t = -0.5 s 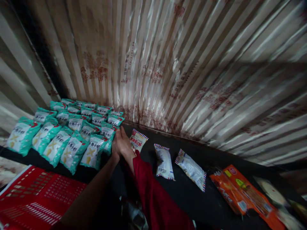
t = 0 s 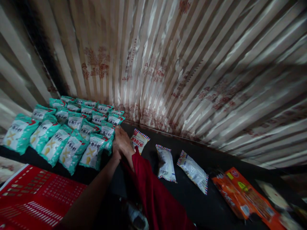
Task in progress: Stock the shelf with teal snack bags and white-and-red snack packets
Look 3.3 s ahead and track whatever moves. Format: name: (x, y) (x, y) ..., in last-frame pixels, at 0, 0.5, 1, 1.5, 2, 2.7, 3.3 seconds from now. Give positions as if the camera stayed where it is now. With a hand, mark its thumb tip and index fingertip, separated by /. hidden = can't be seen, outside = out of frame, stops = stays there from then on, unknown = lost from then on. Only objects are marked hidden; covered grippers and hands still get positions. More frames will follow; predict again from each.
white-and-red snack packet: (139, 141) (139, 141) (138, 143) (136, 141) (134, 129) stops
right hand: (118, 127)/(114, 127) (123, 133)/(125, 128) (140, 151)/(146, 143) (137, 150)/(144, 142) (135, 138)/(141, 130) (133, 135)/(138, 127) (137, 141)/(140, 134)

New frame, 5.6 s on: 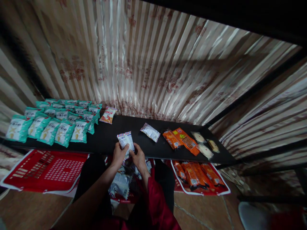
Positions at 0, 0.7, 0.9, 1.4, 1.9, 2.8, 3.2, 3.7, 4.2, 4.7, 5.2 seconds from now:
white-and-red snack packet: (126, 143) (121, 141) (121, 142) (118, 146) (116, 149) (121, 155) (120, 156) (119, 156) (116, 155) (115, 153) (114, 150)
right hand: (131, 151)/(132, 143) (127, 147)/(127, 146) (126, 147)/(126, 147) (125, 146)/(128, 146) (123, 147)/(125, 145) (123, 149)/(125, 148) (123, 149)/(124, 150) (124, 146)/(123, 152) (121, 151)/(119, 151) (119, 154)/(118, 153) (118, 148)/(116, 152)

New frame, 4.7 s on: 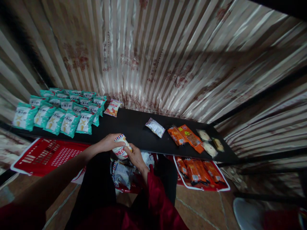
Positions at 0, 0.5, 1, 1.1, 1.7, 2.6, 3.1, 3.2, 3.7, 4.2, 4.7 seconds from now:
white-and-red snack packet: (121, 146) (120, 143) (117, 140) (116, 140) (111, 134) (111, 126) (112, 119) (112, 118) (111, 114) (110, 110) (110, 109)
left hand: (126, 144)/(125, 141) (119, 136)/(120, 136) (116, 131)/(115, 131) (115, 131)/(115, 133) (109, 129)/(110, 130) (107, 126)/(107, 124) (108, 130)/(108, 123) (108, 131)/(109, 124) (109, 129)/(109, 121) (108, 124)/(108, 116) (108, 121)/(108, 114)
right hand: (125, 147)/(123, 147) (125, 142)/(121, 146) (122, 138)/(118, 143) (121, 137)/(117, 142) (117, 134)/(111, 139) (111, 131)/(112, 131) (112, 125)/(114, 126) (112, 124)/(114, 125) (112, 120)/(113, 121) (111, 116)/(113, 116) (111, 114)/(113, 115)

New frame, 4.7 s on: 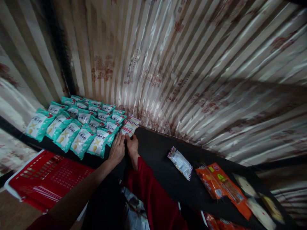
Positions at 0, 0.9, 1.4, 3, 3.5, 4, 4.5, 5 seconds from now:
white-and-red snack packet: (128, 129) (129, 129) (130, 130) (131, 138) stops
white-and-red snack packet: hidden hidden hidden (134, 218) (136, 226) (144, 227) (145, 223) (144, 223)
left hand: (123, 144)/(125, 135) (122, 144)/(125, 135) (124, 145)/(125, 135) (125, 226)/(135, 218) (126, 224)/(136, 215) (134, 223)/(144, 214) (140, 214)/(134, 198) (141, 216)/(136, 213)
right hand: (127, 135)/(128, 135) (127, 136)/(132, 132) (131, 143)/(134, 138) (144, 224)/(138, 215) (148, 222)/(146, 212) (158, 225)/(148, 216) (160, 223)/(152, 214) (159, 215)/(152, 211)

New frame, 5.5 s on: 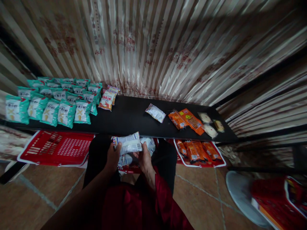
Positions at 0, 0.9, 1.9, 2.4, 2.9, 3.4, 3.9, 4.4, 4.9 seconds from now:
white-and-red snack packet: (127, 144) (128, 146) (129, 149) (129, 153) (128, 155) (127, 153) (125, 156) (123, 151) (121, 146)
left hand: (121, 144)/(121, 145) (120, 146)/(114, 138) (124, 159)/(132, 153) (128, 171)/(131, 154) (120, 165)/(130, 152) (119, 159)/(128, 149) (125, 158)/(128, 150) (125, 152)/(124, 150) (120, 139)/(121, 139)
right hand: (144, 142)/(138, 143) (135, 144)/(133, 146) (133, 144)/(132, 147) (133, 145)/(132, 149) (131, 144)/(132, 151) (133, 144)/(134, 146) (131, 148)/(127, 146) (125, 153)/(123, 147) (125, 143)/(123, 142)

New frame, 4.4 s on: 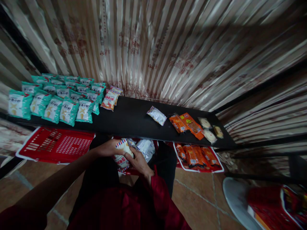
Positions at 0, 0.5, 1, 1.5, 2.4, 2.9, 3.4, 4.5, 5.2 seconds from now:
white-and-red snack packet: (124, 152) (122, 146) (121, 141) (120, 134) (113, 124) (113, 117) (111, 111) (109, 104) (109, 101)
left hand: (126, 153)/(125, 151) (122, 140)/(122, 139) (120, 135)/(121, 133) (120, 137)/(118, 132) (110, 129)/(110, 125) (108, 123)/(106, 119) (107, 120)/(103, 113) (107, 119)/(107, 110) (106, 115)/(106, 107)
right hand: (126, 153)/(124, 147) (126, 144)/(124, 143) (125, 137)/(123, 140) (124, 131)/(122, 135) (114, 129)/(115, 128) (113, 123)/(115, 123) (111, 117)/(113, 116) (109, 110)/(112, 109) (109, 108)/(112, 107)

